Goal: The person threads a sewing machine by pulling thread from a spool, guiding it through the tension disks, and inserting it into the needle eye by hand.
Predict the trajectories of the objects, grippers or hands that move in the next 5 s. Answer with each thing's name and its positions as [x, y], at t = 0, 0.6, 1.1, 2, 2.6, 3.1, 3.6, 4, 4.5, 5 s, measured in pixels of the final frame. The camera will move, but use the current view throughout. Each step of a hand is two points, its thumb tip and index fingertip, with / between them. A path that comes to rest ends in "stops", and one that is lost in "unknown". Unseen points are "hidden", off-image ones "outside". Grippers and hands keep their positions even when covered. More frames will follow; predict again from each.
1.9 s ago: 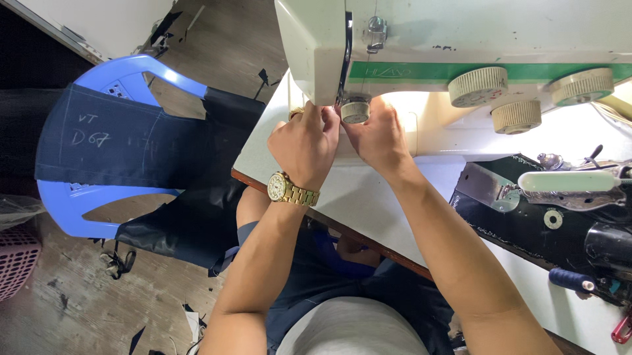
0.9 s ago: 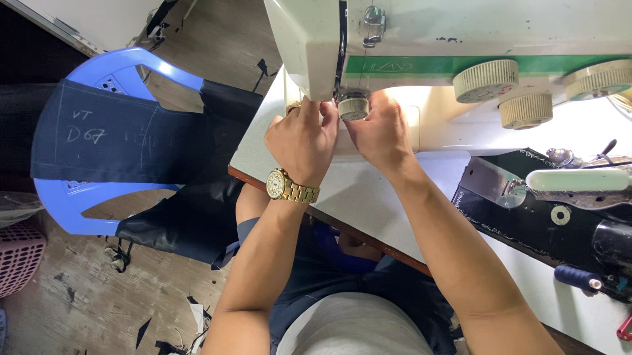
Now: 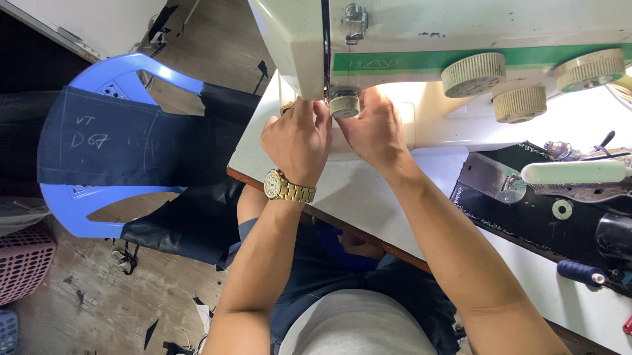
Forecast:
left hand: [310, 102]/[312, 111] [310, 102]/[313, 112] [311, 99]/[313, 115] [312, 98]/[313, 112] [315, 97]/[314, 110] [315, 101]/[315, 100] [316, 104]/[313, 103] [335, 139]/[339, 129] [331, 167]/[335, 159] [295, 122]/[295, 118]
right hand: [339, 104]/[351, 115] [337, 105]/[353, 114] [340, 102]/[349, 115] [337, 110]/[348, 123] [339, 110]/[349, 125] [335, 109]/[349, 126] [341, 98]/[351, 112] [365, 142]/[366, 147] [349, 134]/[336, 131] [352, 116]/[343, 119]

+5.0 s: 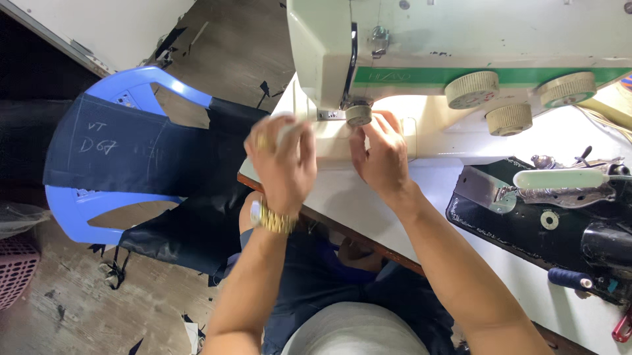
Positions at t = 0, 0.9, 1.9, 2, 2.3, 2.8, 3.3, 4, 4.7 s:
white sewing machine with green stripe: [442, 66] [442, 66] [442, 66] [442, 66] [442, 66] [442, 66] [462, 83] [453, 95] [442, 100]
left hand: [311, 130]/[312, 126] [321, 123]/[320, 125] [321, 135]/[317, 123] [310, 130]/[307, 117] [319, 136]/[317, 124] [317, 137]/[318, 122] [315, 152]/[316, 139] [307, 150]/[288, 131] [257, 206]/[256, 192]
right hand: [361, 127]/[353, 130] [359, 129]/[350, 128] [362, 135]/[355, 135] [362, 130]/[355, 130] [358, 109]/[353, 122] [361, 98]/[367, 109] [386, 111]/[386, 114] [477, 160]/[512, 155] [433, 239]/[450, 219]

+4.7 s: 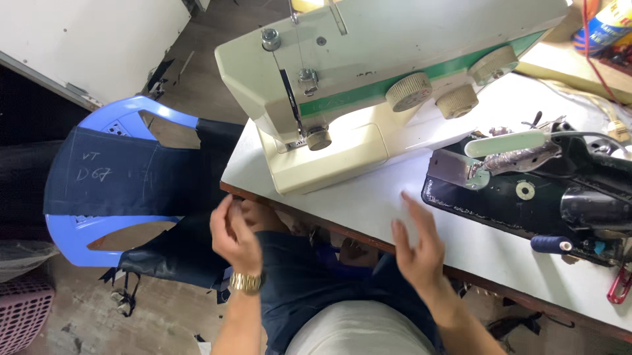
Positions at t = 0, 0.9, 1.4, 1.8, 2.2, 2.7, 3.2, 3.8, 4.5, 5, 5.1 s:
navy blue thread spool: [550, 245] [550, 245] [558, 238] [546, 194] stops
left hand: [235, 208]/[233, 195] [348, 275]/[349, 269] [354, 278]/[355, 278] [362, 267]/[365, 260] [349, 269]/[356, 260] [334, 246]/[333, 250] [346, 275]/[347, 268] [352, 287]/[350, 278] [349, 284]/[347, 276] stops
right hand: [400, 218]/[412, 196] [499, 291]/[493, 289] [545, 239]/[567, 229] [538, 198]/[571, 193] [501, 242]/[529, 236] [492, 237]/[507, 233] [486, 241]/[498, 235] stops

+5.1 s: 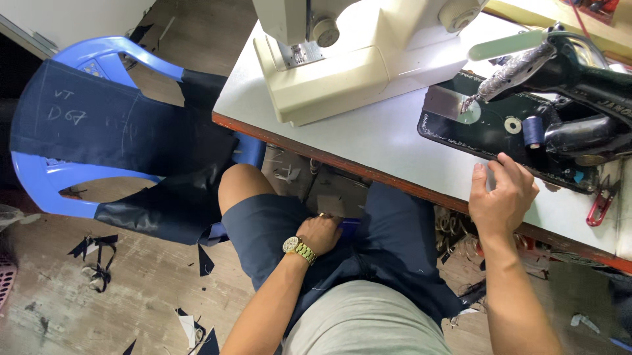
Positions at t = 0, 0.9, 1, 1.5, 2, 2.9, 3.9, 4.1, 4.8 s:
left hand: [340, 229]/[338, 223] [338, 224]/[337, 221] [337, 225]/[337, 220] [340, 220]/[340, 218] [349, 213]/[350, 211] [330, 207]/[332, 202] [134, 163]/[132, 165] [138, 193]/[141, 198] [140, 189]/[142, 186]
right hand: [479, 168]/[486, 164] [483, 170]/[485, 169] [483, 170]/[485, 169] [483, 169]/[486, 169] [335, 103]/[347, 78] [379, 145]/[377, 138] [359, 146]/[361, 148] [360, 146]/[363, 147] [357, 141]/[359, 143]

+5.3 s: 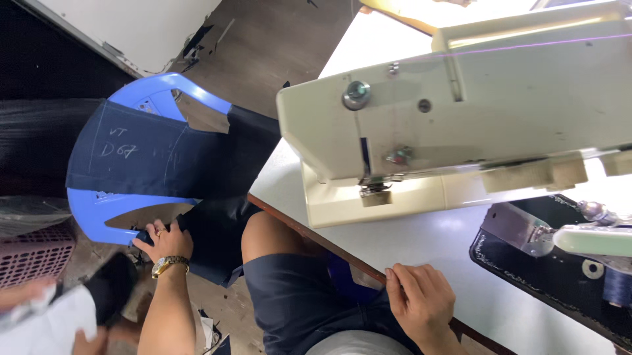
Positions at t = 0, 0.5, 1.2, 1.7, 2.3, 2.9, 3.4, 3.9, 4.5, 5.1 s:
left hand: [182, 235]/[178, 223] [195, 244]/[186, 232] [204, 261]/[192, 249] [202, 262]/[188, 252] [191, 255]/[179, 243] [182, 245]/[178, 240] [176, 236]/[176, 227] [174, 234]/[175, 232] [177, 224]/[178, 226] [180, 227]/[185, 226]
right hand: [390, 268]/[393, 270] [395, 277]/[398, 279] [399, 289]/[403, 288] [397, 288]/[400, 287] [393, 285]/[397, 285] [392, 282]/[395, 285] [391, 275]/[394, 277] stops

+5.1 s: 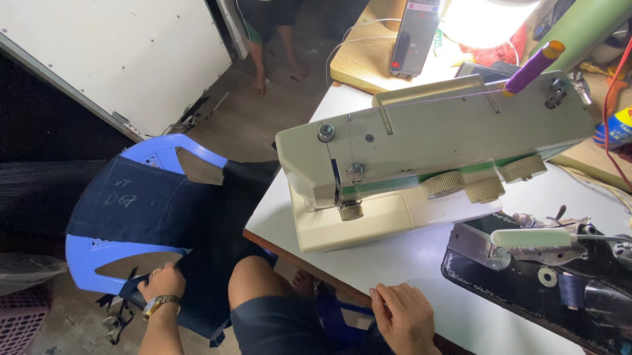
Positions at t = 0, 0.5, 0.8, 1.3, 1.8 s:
left hand: [173, 274]/[177, 274] [166, 274]/[167, 261] [178, 282]/[182, 272] [145, 276]/[145, 275] [170, 285]/[163, 287]

